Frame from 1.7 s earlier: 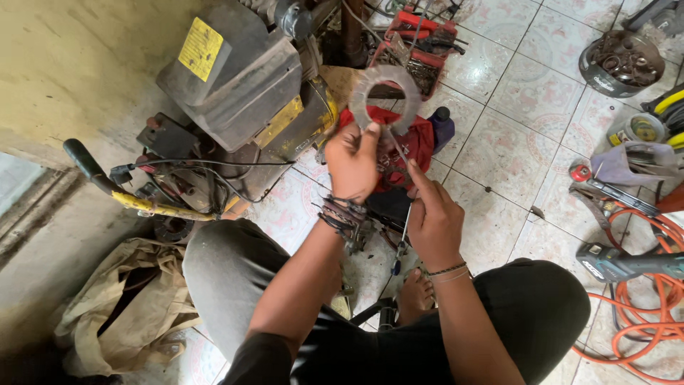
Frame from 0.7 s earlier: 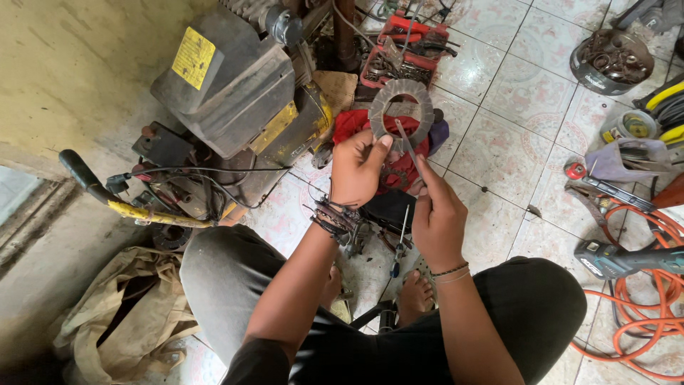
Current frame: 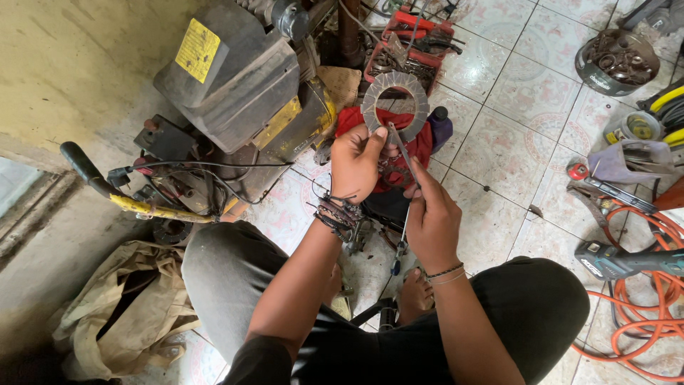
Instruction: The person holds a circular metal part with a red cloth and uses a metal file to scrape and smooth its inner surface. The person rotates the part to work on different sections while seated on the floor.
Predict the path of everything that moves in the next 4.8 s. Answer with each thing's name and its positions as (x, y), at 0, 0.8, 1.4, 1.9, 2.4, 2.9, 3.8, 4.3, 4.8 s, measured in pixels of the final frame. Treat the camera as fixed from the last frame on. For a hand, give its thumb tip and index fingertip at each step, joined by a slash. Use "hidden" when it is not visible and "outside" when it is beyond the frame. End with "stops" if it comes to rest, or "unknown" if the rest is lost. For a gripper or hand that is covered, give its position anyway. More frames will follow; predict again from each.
gray grooved metal ring: (395, 107) (405, 117) (414, 122) (370, 90) (410, 106) (385, 98) (375, 99) (368, 92) (396, 101)
thin flat metal file blade: (406, 157) (409, 152) (412, 150) (431, 156) (428, 153) (404, 154) (396, 156) (406, 153) (415, 150)
left hand: (382, 131)/(392, 145) (394, 140)/(391, 163) (402, 141)/(399, 164) (356, 118)/(366, 124) (392, 129)/(397, 145) (373, 123)/(382, 142) (366, 123)/(377, 139) (354, 119)/(362, 135) (381, 125)/(386, 145)
right hand: (424, 192)/(415, 160) (428, 190)/(416, 156) (427, 188)/(415, 155) (445, 187)/(440, 157) (441, 188)/(437, 155) (426, 191)/(413, 161) (420, 194)/(405, 164) (426, 191)/(414, 161) (430, 187)/(423, 157)

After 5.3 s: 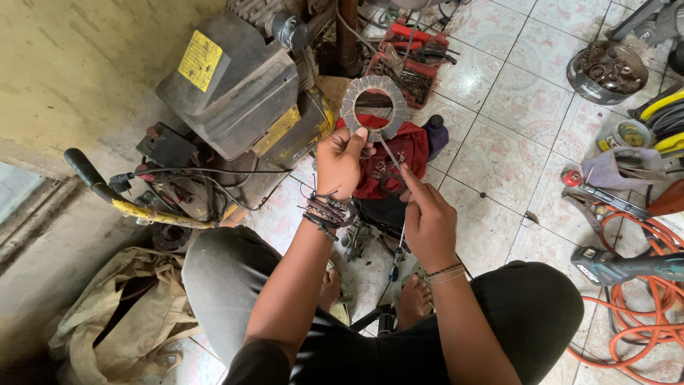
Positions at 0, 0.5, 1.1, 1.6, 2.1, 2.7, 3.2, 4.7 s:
gray grooved metal ring: (374, 108) (369, 108) (388, 119) (339, 82) (406, 113) (399, 111) (398, 117) (374, 123)
thin flat metal file blade: (394, 159) (392, 161) (397, 160) (398, 167) (415, 158) (435, 164) (428, 161) (405, 159)
left hand: (359, 132)/(366, 149) (357, 131)/(367, 148) (378, 141)/(382, 158) (329, 115)/(339, 128) (386, 140)/(390, 151) (398, 147)/(398, 143) (397, 146)/(396, 137) (394, 146)/(389, 140)
right hand: (419, 196)/(403, 168) (421, 199)/(403, 170) (420, 199)/(405, 167) (420, 198)/(406, 171) (429, 190)/(422, 163) (433, 190)/(445, 158) (428, 189)/(440, 157) (417, 199)/(413, 166)

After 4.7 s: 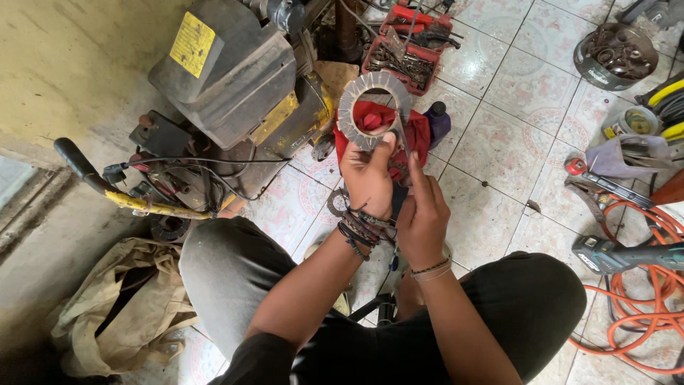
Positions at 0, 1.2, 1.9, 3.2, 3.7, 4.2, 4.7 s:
gray grooved metal ring: (374, 110) (352, 100) (358, 106) (401, 115) (425, 146) (430, 124) (424, 117)
thin flat metal file blade: (406, 148) (394, 150) (395, 151) (443, 153) (453, 178) (443, 174) (418, 166)
left hand: (395, 135)/(390, 128) (373, 125)/(363, 114) (377, 130)/(371, 123) (388, 141)/(392, 134) (409, 163)/(413, 150) (404, 143)/(402, 165) (399, 138)/(397, 156)
right hand: (418, 189)/(415, 155) (412, 192)/(404, 158) (408, 194)/(403, 156) (440, 179)/(455, 148) (442, 173)/(429, 176) (457, 172)/(417, 173) (432, 177)/(399, 186)

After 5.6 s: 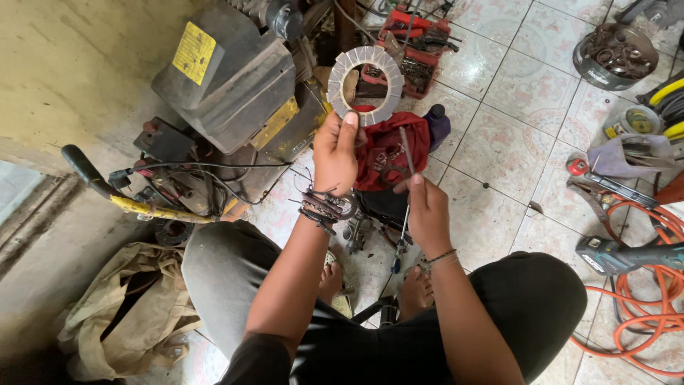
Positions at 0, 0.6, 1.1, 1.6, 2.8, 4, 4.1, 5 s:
gray grooved metal ring: (366, 86) (409, 122) (437, 146) (423, 138) (419, 133) (398, 122) (398, 122) (409, 128)
thin flat metal file blade: (410, 166) (442, 167) (480, 172) (468, 161) (440, 156) (428, 159) stops
left hand: (350, 116)/(363, 133) (423, 159)/(423, 155) (429, 172)/(439, 164) (436, 164)/(437, 154) (429, 158)/(432, 150) (417, 149)/(417, 141) (416, 148)/(416, 140) (423, 153)/(424, 147)
right hand: (422, 176)/(398, 192) (451, 170)/(415, 180) (464, 168)/(448, 173) (473, 168)/(441, 161) (454, 168)/(427, 195) (443, 165)/(421, 197) (443, 165)/(420, 197) (448, 168)/(425, 196)

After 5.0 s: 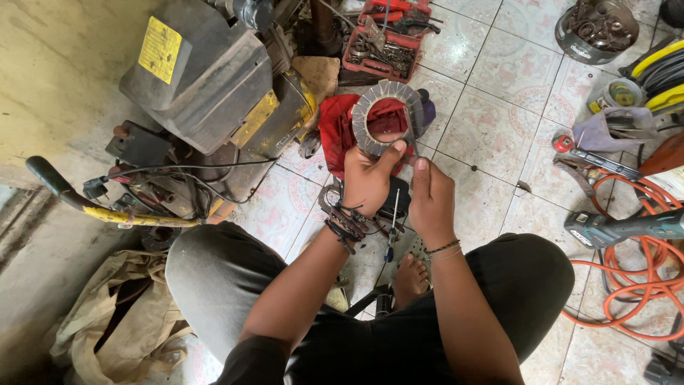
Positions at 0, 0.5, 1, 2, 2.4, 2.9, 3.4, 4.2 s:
gray grooved metal ring: (388, 118) (400, 126) (388, 119) (361, 107) (359, 105) (351, 103) (356, 105) (358, 105)
thin flat metal file blade: (414, 148) (422, 145) (414, 147) (394, 133) stops
left hand: (403, 143)/(404, 137) (413, 150)/(415, 145) (404, 144)/(405, 138) (379, 130)/(379, 123) (378, 129)/(376, 120) (373, 127)/(370, 116) stops
right hand: (429, 157)/(409, 187) (435, 159)/(411, 175) (429, 156)/(406, 184) (410, 170)/(404, 135) (410, 173)/(398, 141) stops

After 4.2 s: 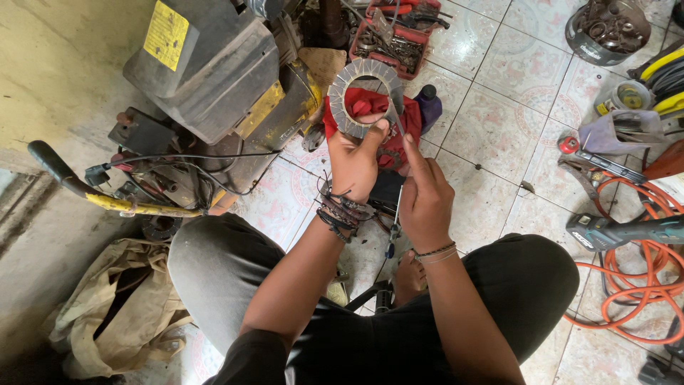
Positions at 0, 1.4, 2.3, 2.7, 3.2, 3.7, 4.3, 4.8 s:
left hand: (384, 124)/(379, 109) (383, 125)/(383, 115) (382, 125)/(383, 114) (390, 128)/(391, 121) (386, 127)/(381, 111) (384, 125)/(386, 115) (390, 126)/(391, 118) (381, 128)/(384, 122)

